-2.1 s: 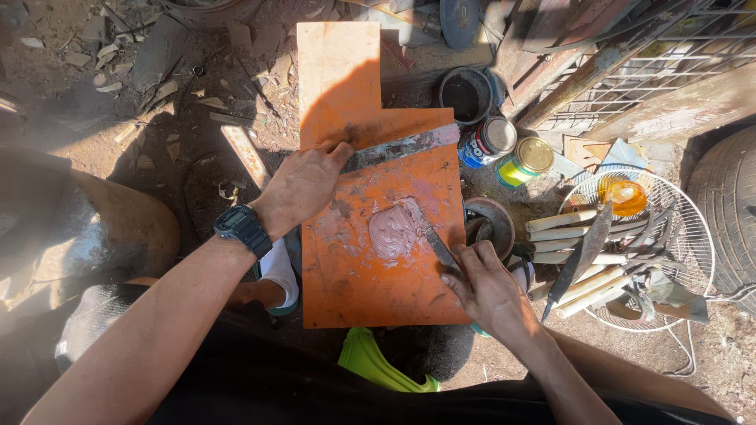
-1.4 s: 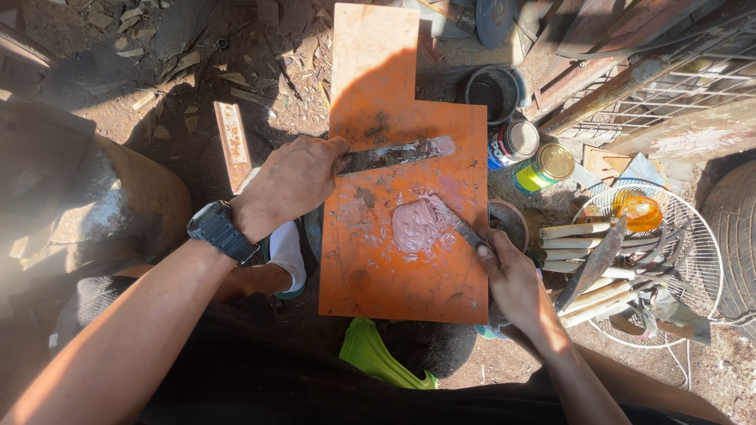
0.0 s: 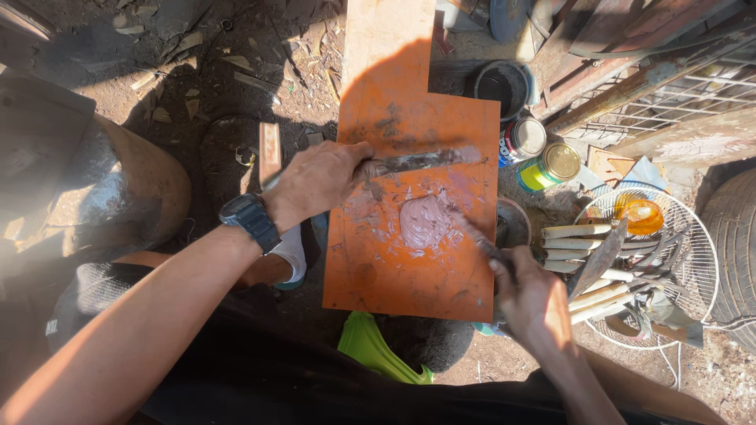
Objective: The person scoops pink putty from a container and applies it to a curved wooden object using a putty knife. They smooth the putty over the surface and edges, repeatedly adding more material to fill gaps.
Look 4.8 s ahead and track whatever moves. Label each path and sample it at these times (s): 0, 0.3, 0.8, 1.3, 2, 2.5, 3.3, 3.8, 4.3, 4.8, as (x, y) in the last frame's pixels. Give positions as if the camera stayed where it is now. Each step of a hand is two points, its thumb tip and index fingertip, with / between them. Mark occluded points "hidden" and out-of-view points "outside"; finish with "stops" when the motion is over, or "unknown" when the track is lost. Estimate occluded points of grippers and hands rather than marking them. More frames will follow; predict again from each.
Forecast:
putty knife with dark handle: (482, 243) (494, 209) (453, 207) (452, 207) (502, 228) (478, 230) (476, 255) (476, 254) (481, 242) (479, 236)
L-shaped metal try square: (371, 169) (361, 154) (387, 173) (376, 180) (410, 134) (410, 147) stops
left hand: (374, 167)/(365, 170) (362, 152)/(339, 161) (367, 173)/(354, 186) (365, 192)/(341, 197) (414, 150)/(390, 125) (408, 154)/(395, 123) (404, 159)/(393, 128) (406, 162)/(394, 131) stops
right hand: (494, 262)/(502, 258) (505, 238)/(514, 215) (464, 246)/(465, 216) (464, 238)/(460, 223) (517, 249)/(518, 240) (485, 245)/(488, 236) (494, 276)/(485, 258) (497, 277)/(487, 258) (498, 261)/(491, 246) (497, 257)/(493, 241)

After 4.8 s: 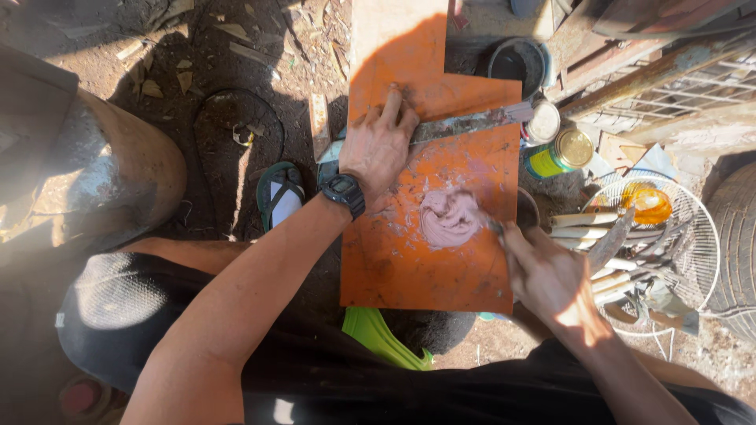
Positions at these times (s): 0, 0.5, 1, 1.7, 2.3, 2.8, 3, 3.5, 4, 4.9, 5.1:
putty knife with dark handle: (493, 226) (495, 220) (493, 214) (456, 238) (460, 242) (462, 239) (500, 255) (481, 264) (474, 228) (490, 236) (491, 237)
L-shaped metal try square: (425, 131) (425, 131) (425, 131) (425, 131) (425, 131) (425, 131) (425, 131) (425, 131) (425, 131) (436, 125) (441, 117)
left hand: (414, 145)/(406, 118) (417, 146)/(403, 116) (418, 148)/(405, 117) (412, 144)/(406, 121) (419, 150)/(405, 123) (411, 148)/(403, 123) (416, 149)/(403, 122) (412, 144)/(403, 117) (411, 140)/(408, 116) (429, 133)/(420, 104) (420, 127)/(424, 109)
right hand: (511, 247)/(508, 231) (514, 243)/(508, 229) (510, 236)/(509, 225) (472, 257)/(469, 259) (482, 265)/(473, 255) (482, 259)/(474, 255) (522, 274)/(512, 267) (496, 293)/(494, 272) (488, 254)/(482, 241) (529, 276)/(499, 242) (509, 266)/(504, 239)

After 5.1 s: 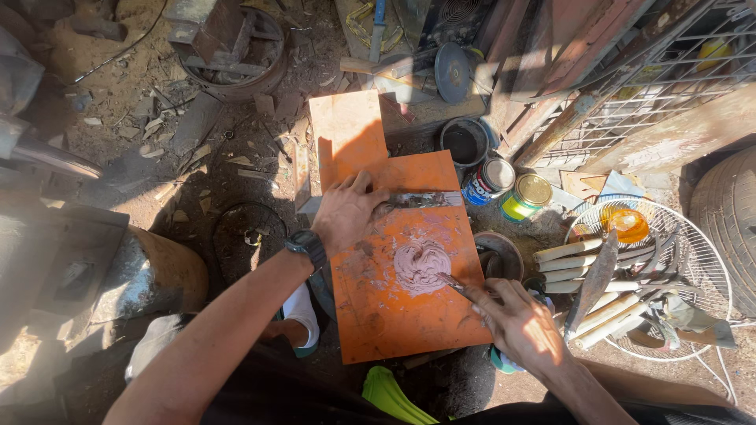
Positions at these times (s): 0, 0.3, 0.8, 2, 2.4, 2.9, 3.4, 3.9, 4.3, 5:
putty knife with dark handle: (461, 289) (458, 299) (451, 297) (465, 306) stops
curved wooden handle: hidden hidden hidden hidden hidden hidden (527, 226) (425, 262) (403, 279) (391, 268)
flat oval metal piece: hidden hidden (514, 261) (514, 261) (514, 261) (514, 261) (514, 261) (514, 261) (493, 268) (519, 227)
left hand: (381, 211)/(382, 196) (380, 212)/(386, 195) (390, 214)/(401, 193) (481, 400)/(474, 386) (474, 384)/(466, 378) (479, 370)/(468, 365) (468, 275)/(466, 260) (411, 254)/(430, 234) (392, 267)/(404, 252) (378, 259)/(383, 234)
right hand: (480, 312)/(469, 288) (481, 294)/(492, 295) (471, 303)/(485, 303) (476, 278)/(469, 266) (485, 271)/(474, 253) (466, 261)/(464, 257) (521, 267)/(542, 230) (539, 223)/(532, 220) (497, 276)/(495, 273) (527, 236)/(526, 234)

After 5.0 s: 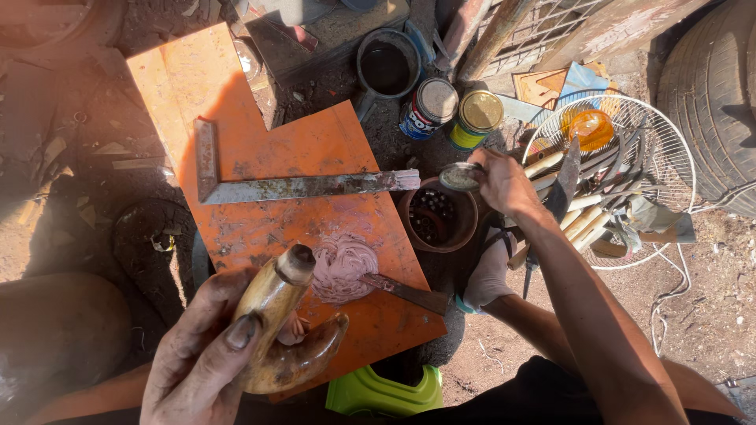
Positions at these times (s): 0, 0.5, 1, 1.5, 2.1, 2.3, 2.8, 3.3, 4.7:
putty knife with dark handle: (406, 293) (406, 293) (406, 293) (406, 293) (406, 293) (406, 293) (406, 293) (406, 293) (390, 292)
curved wooden handle: (274, 325) (264, 326) (254, 360) (239, 413) (246, 424) outside outside outside (234, 410)
small metal ferrule ring: hidden hidden hidden (359, 379) outside (307, 419) (334, 360) (331, 379) (351, 371)
left hand: (244, 327)/(256, 273) (224, 321)/(263, 276) (216, 340)/(264, 299) outside/(275, 368) outside/(283, 383) outside/(266, 415) outside/(253, 412) outside/(269, 423) outside/(256, 394)
right hand: (475, 178)/(473, 175) (442, 206)/(439, 202) (446, 227)/(440, 215) (432, 297)/(411, 262) (391, 333)/(369, 288) (396, 321)/(375, 271) (400, 293)/(378, 262) (399, 306)/(375, 278) (373, 350)/(377, 324)

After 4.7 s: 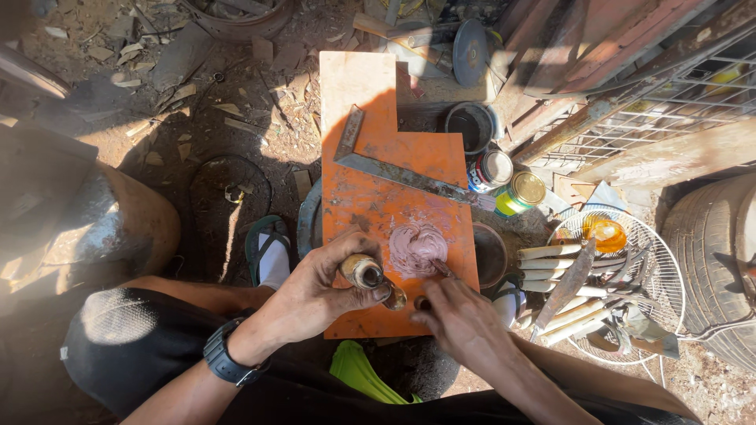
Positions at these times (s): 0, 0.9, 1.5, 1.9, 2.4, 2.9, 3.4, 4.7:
putty knife with dark handle: (448, 274) (477, 283) (477, 281) (482, 284) (478, 277) (477, 264) (485, 261) (447, 280)
curved wooden handle: (365, 275) (364, 268) (361, 258) (358, 254) (358, 254) (356, 250) (362, 258) (379, 269)
left hand: (384, 302)/(385, 269) (384, 289)/(377, 270) (381, 275)/(378, 259) (379, 270)/(377, 246) (380, 271)/(376, 252) (382, 268)/(372, 249) (381, 274)/(381, 256) (402, 289)/(409, 245)
right hand: (425, 312)/(432, 294) (492, 297)/(494, 290) (495, 291)/(493, 294) (480, 301)/(487, 284) (487, 287)/(482, 279) (489, 274)/(483, 273) (493, 280)/(491, 271) (439, 302)/(445, 279)

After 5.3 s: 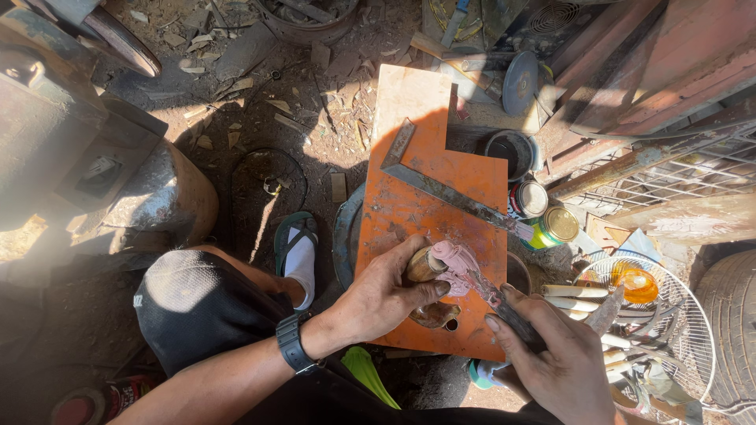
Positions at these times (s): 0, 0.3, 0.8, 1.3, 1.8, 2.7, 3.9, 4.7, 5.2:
putty knife with dark handle: (501, 307) (514, 311) (507, 298) (478, 288) (507, 290) (505, 297) (493, 319) (539, 302) (541, 304)
curved wooden handle: (423, 270) (422, 268) (422, 270) (420, 265) (420, 264) (418, 259) (410, 252) (418, 262) (426, 276)
left hand: (443, 290)/(445, 270) (441, 287)/(439, 272) (440, 290)/(434, 275) (441, 286)/(434, 266) (440, 282)/(433, 265) (441, 276)/(432, 259) (431, 269)/(424, 243) (435, 281)/(426, 269) (444, 295)/(439, 283)
right hand: (492, 327)/(506, 295) (512, 329)/(523, 302) (506, 316)/(518, 286) (492, 327)/(496, 282) (515, 317)/(526, 280) (507, 321)/(517, 299) (513, 342)/(513, 328) (559, 312)/(545, 313) (573, 319)/(549, 297)

